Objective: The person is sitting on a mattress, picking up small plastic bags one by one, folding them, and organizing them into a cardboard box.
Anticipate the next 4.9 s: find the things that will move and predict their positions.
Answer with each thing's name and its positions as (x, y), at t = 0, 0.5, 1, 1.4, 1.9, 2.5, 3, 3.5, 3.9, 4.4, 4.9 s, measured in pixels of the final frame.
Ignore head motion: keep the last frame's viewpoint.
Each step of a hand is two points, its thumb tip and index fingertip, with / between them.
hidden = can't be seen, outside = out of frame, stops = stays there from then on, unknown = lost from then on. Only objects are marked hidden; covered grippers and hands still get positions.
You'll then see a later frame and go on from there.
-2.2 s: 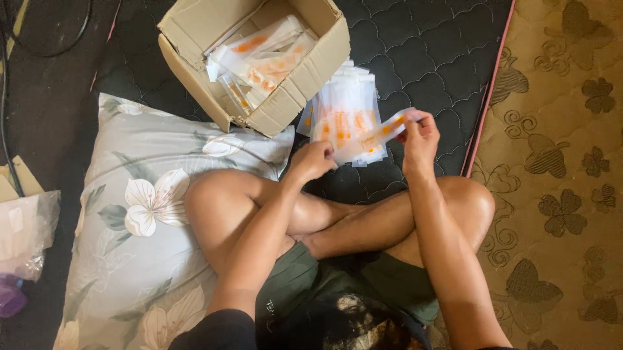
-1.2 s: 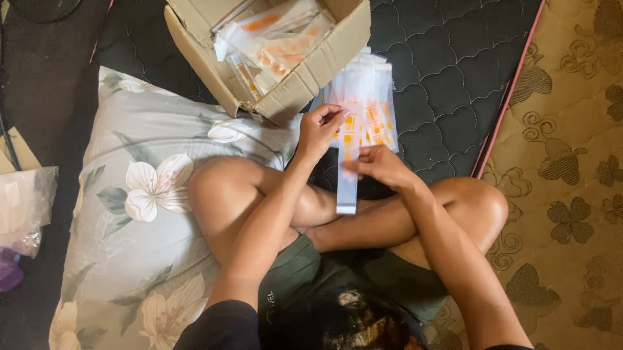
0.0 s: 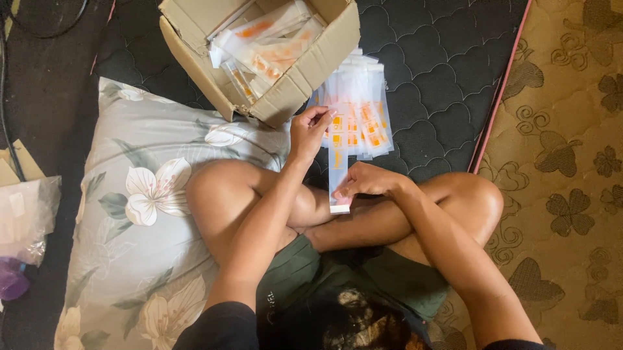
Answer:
clear plastic sleeve with orange print: (338, 158) (335, 152) (391, 109) (387, 127) (371, 108) (369, 109) (365, 111) (364, 110) (386, 127) (357, 136) (339, 144)
left hand: (333, 113)/(332, 112) (319, 103)/(318, 103) (336, 116)/(331, 116) (352, 129)/(349, 129) (316, 116)/(314, 109) (315, 112)/(313, 110) (311, 110)/(311, 106) (310, 110)/(310, 106) (340, 154)/(343, 146) (348, 126)/(350, 125) (328, 110)/(328, 108)
right hand: (335, 199)/(335, 197) (343, 187)/(339, 183) (438, 114)/(415, 109) (371, 121)/(374, 128) (403, 110)/(402, 110) (404, 111)/(403, 114) (402, 115)/(401, 116) (401, 116)/(400, 117) (409, 112)/(412, 106) (354, 136)/(360, 127) (332, 189)/(335, 181)

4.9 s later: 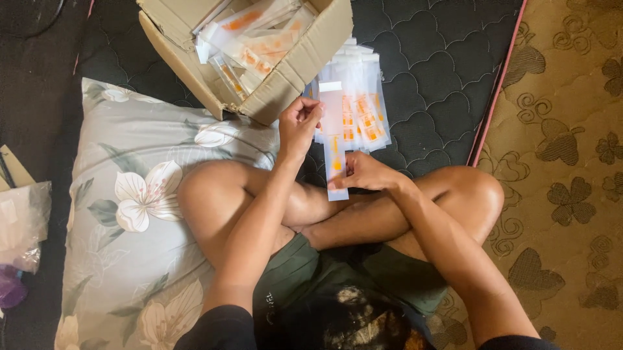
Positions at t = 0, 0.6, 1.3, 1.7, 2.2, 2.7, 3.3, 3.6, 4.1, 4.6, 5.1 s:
clear plastic sleeve with orange print: (334, 142) (331, 141) (335, 129) (342, 120) (340, 115) hidden hidden hidden hidden hidden hidden
clear plastic sleeve with orange print: hidden hidden hidden hidden hidden hidden hidden hidden (264, 54) (271, 19) (379, 101)
left hand: (321, 107)/(321, 105) (319, 106)/(319, 104) (324, 97)/(324, 96) (339, 87)/(340, 90) (334, 84)/(333, 84) (358, 80)/(355, 77) (246, 68)/(242, 62) (254, 96)/(260, 87) (245, 57)/(248, 54) (253, 40)/(250, 33) (332, 118)/(331, 110)
right hand: (328, 188)/(331, 180) (330, 201)/(332, 197) (339, 159)/(341, 154) (343, 150)/(351, 132) (354, 143)/(354, 137) (354, 119)/(361, 117) (264, 43)/(264, 33) (249, 33)/(244, 41) (276, 37)/(281, 34) outside (438, 76)/(461, 49)

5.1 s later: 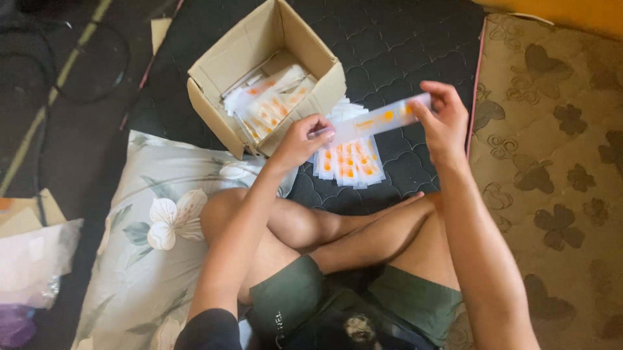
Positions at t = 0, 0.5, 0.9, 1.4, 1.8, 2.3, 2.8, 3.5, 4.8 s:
clear plastic sleeve with orange print: (371, 122) (380, 164) (367, 163) (354, 157) (351, 155) (352, 156) (351, 155) (359, 167) (338, 176)
left hand: (335, 136)/(335, 131) (360, 165)/(357, 156) (335, 160)/(332, 157) (318, 151)/(318, 153) (313, 152)/(314, 153) (316, 152)/(316, 153) (315, 151)/(314, 152) (355, 169)/(353, 158) (331, 140)/(333, 139)
right hand: (413, 101)/(426, 82) (366, 162)/(370, 161) (389, 164)/(390, 166) (394, 161)/(394, 161) (394, 157)/(393, 155) (395, 158)/(394, 155) (393, 157)/(393, 155) (374, 159)/(377, 155) (334, 202)/(335, 195)

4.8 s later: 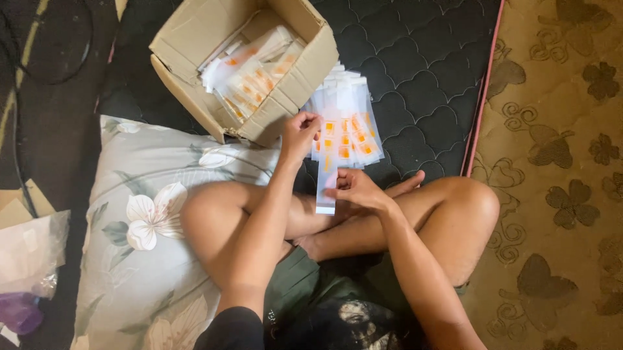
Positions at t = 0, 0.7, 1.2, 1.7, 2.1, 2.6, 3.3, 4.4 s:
clear plastic sleeve with orange print: (328, 162) (327, 161) (327, 162) (327, 162) (331, 137) (388, 151) (362, 139) (356, 135)
left hand: (320, 120)/(322, 120) (319, 122)/(320, 121) (318, 123)/(319, 122) (319, 124)/(320, 122) (296, 120)/(288, 104) (352, 152)/(348, 146) (309, 134)/(312, 134) (304, 130)/(306, 129)
right hand: (323, 192)/(325, 184) (320, 196)/(321, 185) (321, 196)/(321, 185) (321, 198)/(322, 187) (354, 161)/(356, 157) (367, 149)/(369, 143) (385, 141)/(388, 142) (391, 139)/(395, 141)

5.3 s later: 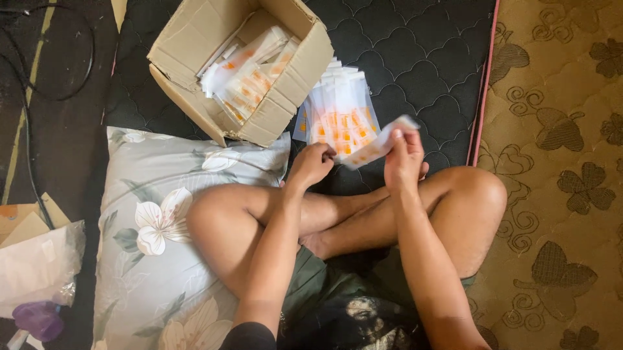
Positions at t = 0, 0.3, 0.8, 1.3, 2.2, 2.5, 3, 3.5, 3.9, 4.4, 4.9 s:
clear plastic sleeve with orange print: (378, 146) (359, 153) (336, 151) (328, 144) (328, 146) (331, 146) (352, 151) (352, 162) (337, 160) (329, 160) (329, 161)
left hand: (331, 159)/(334, 157) (349, 152)/(350, 148) (323, 125)/(323, 125) (316, 117)/(315, 117) (318, 119)/(318, 119) (314, 121)/(314, 120) (340, 158)/(338, 158) (341, 146)/(342, 142) (328, 136)/(328, 134) (318, 124)/(318, 123) (318, 122)/(318, 122)
right hand: (396, 130)/(398, 131) (360, 143)/(362, 136) (341, 163)/(344, 157) (329, 193)/(331, 186) (328, 196)/(328, 187) (333, 189)/(336, 181) (368, 147)/(367, 149) (385, 139)/(355, 143) (360, 151)/(343, 160) (342, 178)/(337, 193) (342, 181)/(336, 194)

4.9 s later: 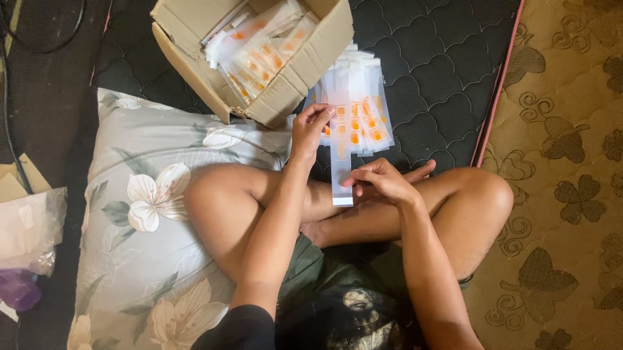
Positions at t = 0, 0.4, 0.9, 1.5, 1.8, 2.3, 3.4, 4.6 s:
clear plastic sleeve with orange print: (341, 151) (340, 151) (340, 149) (408, 143) (410, 145) (370, 122) (373, 121) (393, 140)
left hand: (333, 108)/(333, 108) (333, 111)/(332, 109) (328, 109)/(327, 106) (370, 141)/(365, 134) (364, 139)/(366, 142) (320, 119)/(322, 123) (320, 115)/(323, 114) (346, 147)/(353, 138)
right hand: (353, 172)/(345, 185) (350, 175)/(342, 187) (351, 169)/(346, 179) (380, 135)/(384, 137) (373, 134)/(377, 137) (405, 128)/(406, 129) (409, 126)/(409, 126) (421, 126)/(422, 123)

